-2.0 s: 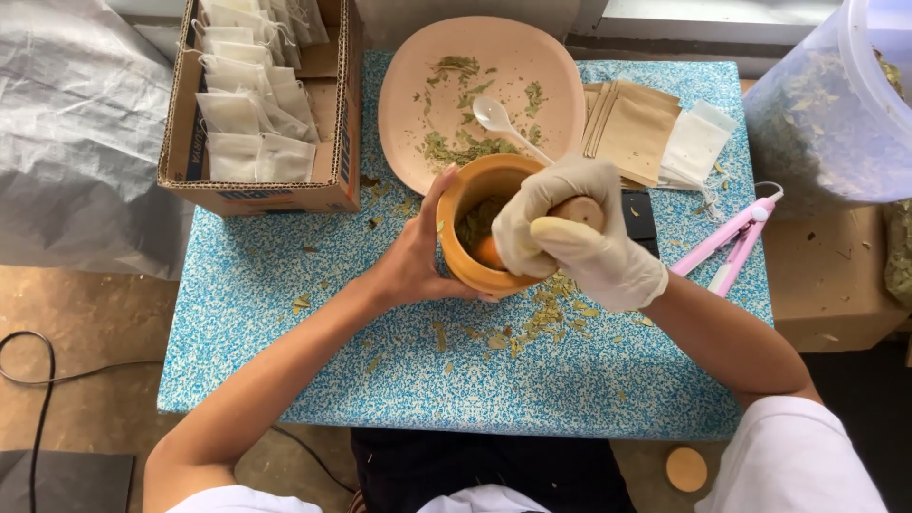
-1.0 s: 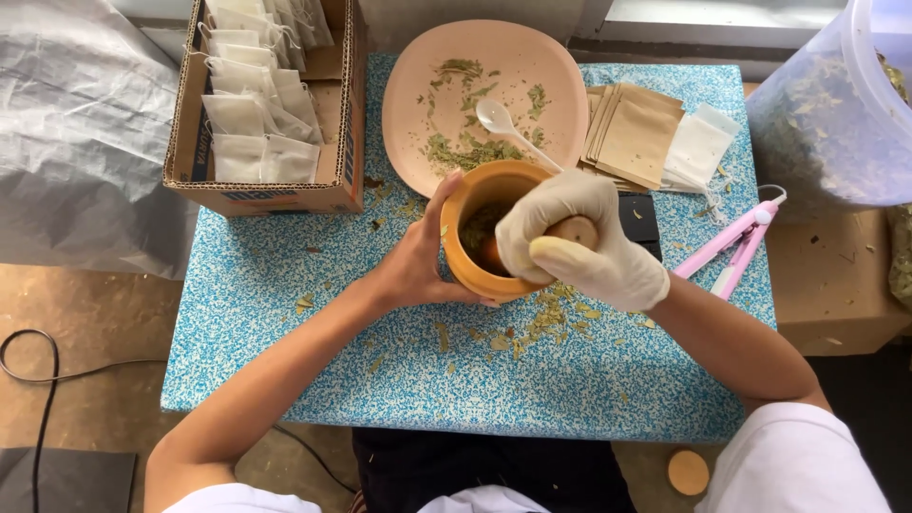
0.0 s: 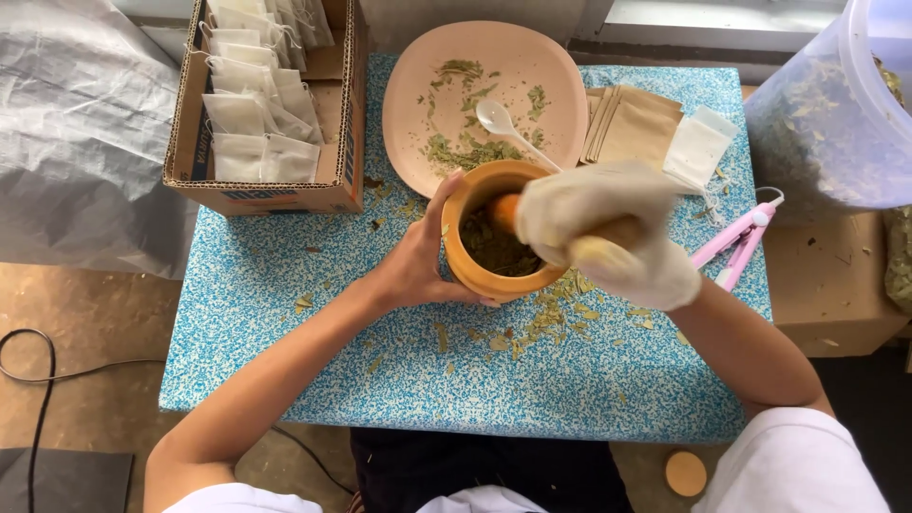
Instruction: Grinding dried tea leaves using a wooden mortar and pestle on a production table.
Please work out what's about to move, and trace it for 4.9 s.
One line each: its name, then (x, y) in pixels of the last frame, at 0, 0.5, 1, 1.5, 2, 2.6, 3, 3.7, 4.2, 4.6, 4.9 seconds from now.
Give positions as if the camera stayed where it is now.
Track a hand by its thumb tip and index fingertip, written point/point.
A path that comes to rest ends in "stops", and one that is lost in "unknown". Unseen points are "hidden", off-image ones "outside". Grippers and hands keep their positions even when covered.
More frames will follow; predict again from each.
wooden pestle: (561, 224) (542, 232) (537, 227) (541, 232) (547, 233) (569, 235) (534, 232) (541, 230) (555, 226) (542, 233) (544, 234)
right hand: (562, 260)/(550, 253) (518, 267)/(525, 258) (508, 255)/(517, 259) (522, 265)/(529, 258) (513, 266)/(521, 256) (586, 227)/(557, 235) (512, 239)/(518, 241) (494, 252)/(520, 256) (514, 247)/(546, 265) (502, 245)/(532, 268) (502, 203)/(543, 252)

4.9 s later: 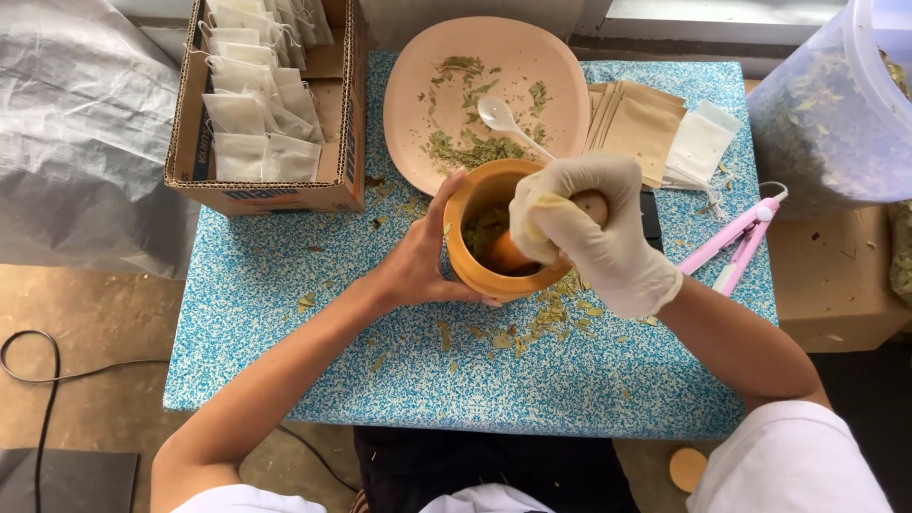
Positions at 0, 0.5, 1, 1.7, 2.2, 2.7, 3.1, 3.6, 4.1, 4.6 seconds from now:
wooden pestle: (547, 232) (551, 193) (529, 227) (544, 259) (545, 226) (553, 216) (552, 239) (550, 225) (542, 220) (549, 192)
right hand: (505, 202)/(546, 250) (514, 146)/(549, 197) (471, 205)/(513, 256) (495, 297)/(526, 303) (566, 238)/(545, 251) (559, 177)/(545, 210) (623, 214)/(576, 233) (546, 216)/(556, 254) (503, 188)/(530, 236) (536, 156)/(549, 196)

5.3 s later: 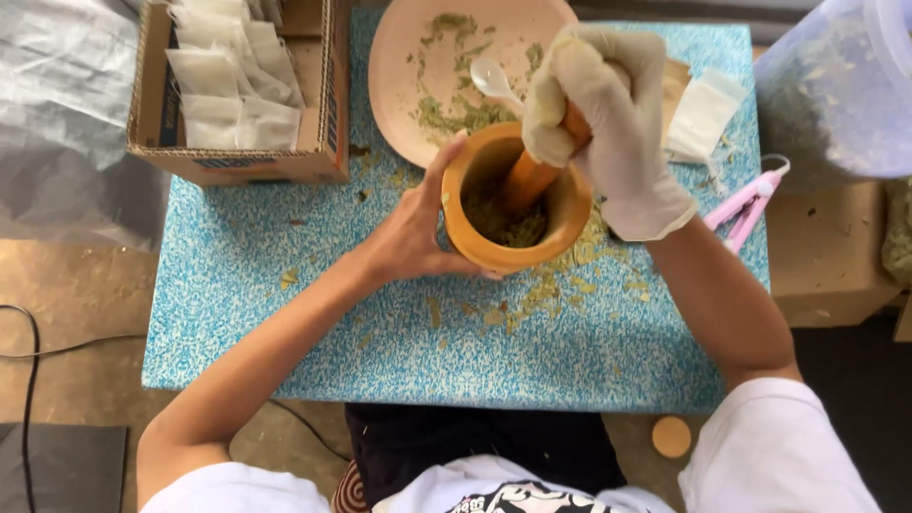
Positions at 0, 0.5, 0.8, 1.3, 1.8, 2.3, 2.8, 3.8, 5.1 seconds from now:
wooden pestle: (556, 143) (552, 183) (562, 169) (571, 198) (544, 203) (558, 221) (559, 209) (543, 207) (562, 192)
right hand: (553, 58)/(550, 122) (520, 128)/(541, 186) (569, 86)/(573, 145) (564, 191)/(546, 216) (565, 195)/(534, 198) (525, 283)/(558, 278) (522, 221)/(532, 230) (495, 204)/(517, 229) (510, 180)/(560, 236)

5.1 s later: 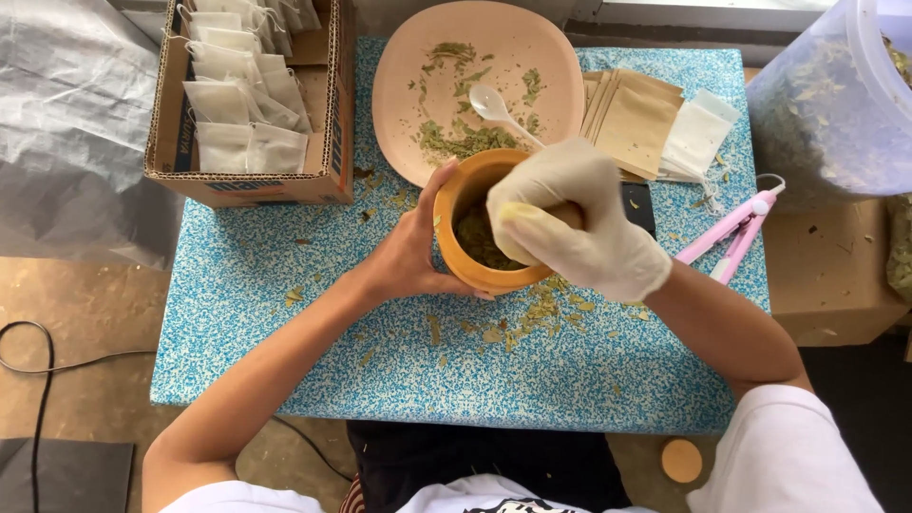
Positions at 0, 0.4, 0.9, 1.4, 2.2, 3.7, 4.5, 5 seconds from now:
wooden pestle: (539, 217) (547, 240) (515, 253) (537, 240) (534, 227) (541, 222) (547, 209) (546, 203)
right hand: (489, 207)/(540, 257) (503, 263)/(539, 306) (462, 273)/(495, 303) (576, 270)/(556, 299) (497, 187)/(542, 252) (559, 166)/(573, 236) (528, 189)/(551, 239) (582, 153)/(550, 210)

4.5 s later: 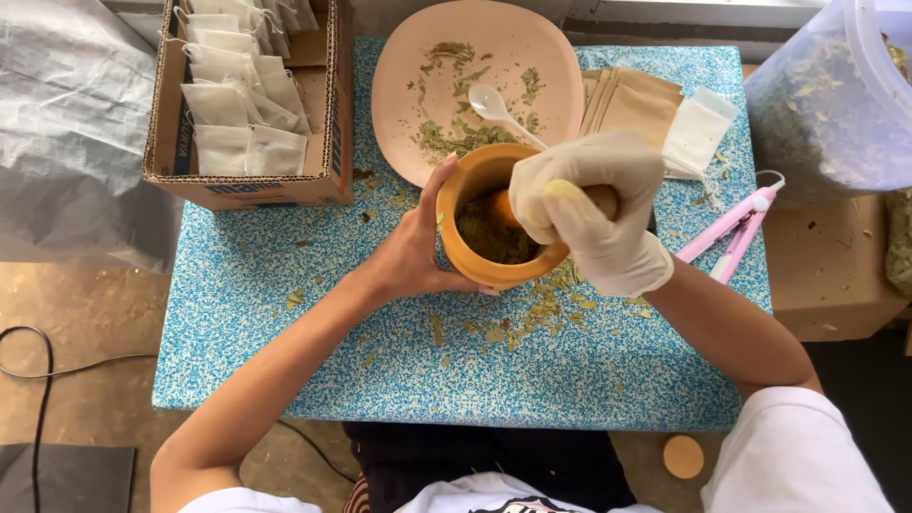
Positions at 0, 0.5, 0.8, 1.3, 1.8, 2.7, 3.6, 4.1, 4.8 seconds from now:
wooden pestle: (553, 205) (554, 200) (563, 235) (543, 207) (543, 218) (539, 197) (496, 184) (476, 196) (490, 212)
left hand: (489, 289)/(453, 159) (488, 288)/(453, 160) (488, 288)/(452, 158) (490, 288)/(453, 150) (492, 290)/(452, 149) (473, 308)/(450, 161) (566, 192)/(519, 185) (561, 206)/(521, 206) (588, 250)/(533, 228)
right hand: (534, 186)/(558, 236) (591, 148)/(556, 206) (556, 269)/(556, 276) (519, 209)/(535, 251) (507, 241)/(524, 260) (552, 179)/(521, 188) (551, 288)/(568, 149) (561, 146)/(492, 153) (567, 155)/(502, 159)

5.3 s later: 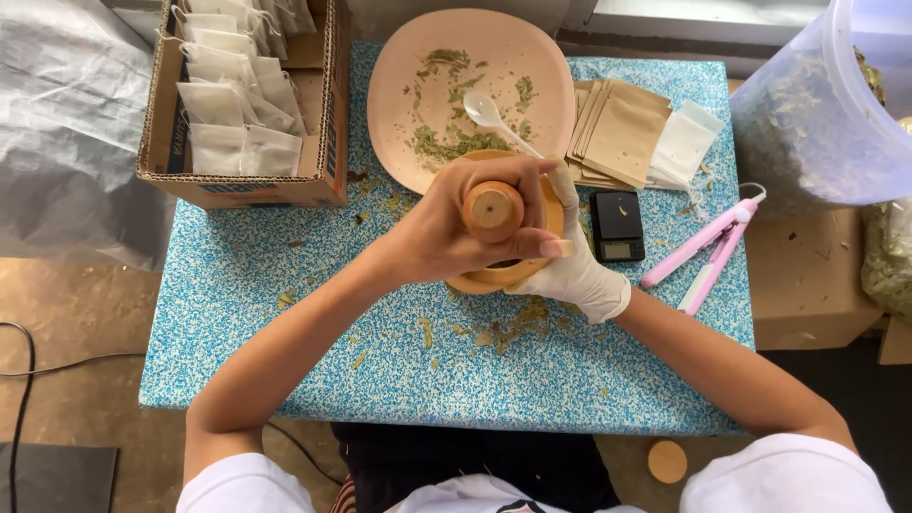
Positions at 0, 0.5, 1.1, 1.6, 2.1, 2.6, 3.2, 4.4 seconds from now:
wooden pestle: (492, 219) (473, 210) (488, 201) (455, 191) (473, 192) (460, 207) (471, 208) (488, 216)
left hand: (566, 243)/(528, 230) (547, 214)/(505, 211) (554, 216)/(529, 216) (527, 185)/(487, 218) (534, 186)/(498, 207) (545, 208)/(494, 224) (556, 217)/(502, 227) (557, 230)/(515, 245)
right hand: (560, 200)/(497, 168) (547, 256)/(505, 168) (522, 316)/(521, 175) (508, 306)/(538, 166) (491, 299)/(549, 167) (487, 295)/(525, 191) (481, 286)/(527, 181) (481, 287)/(520, 189)

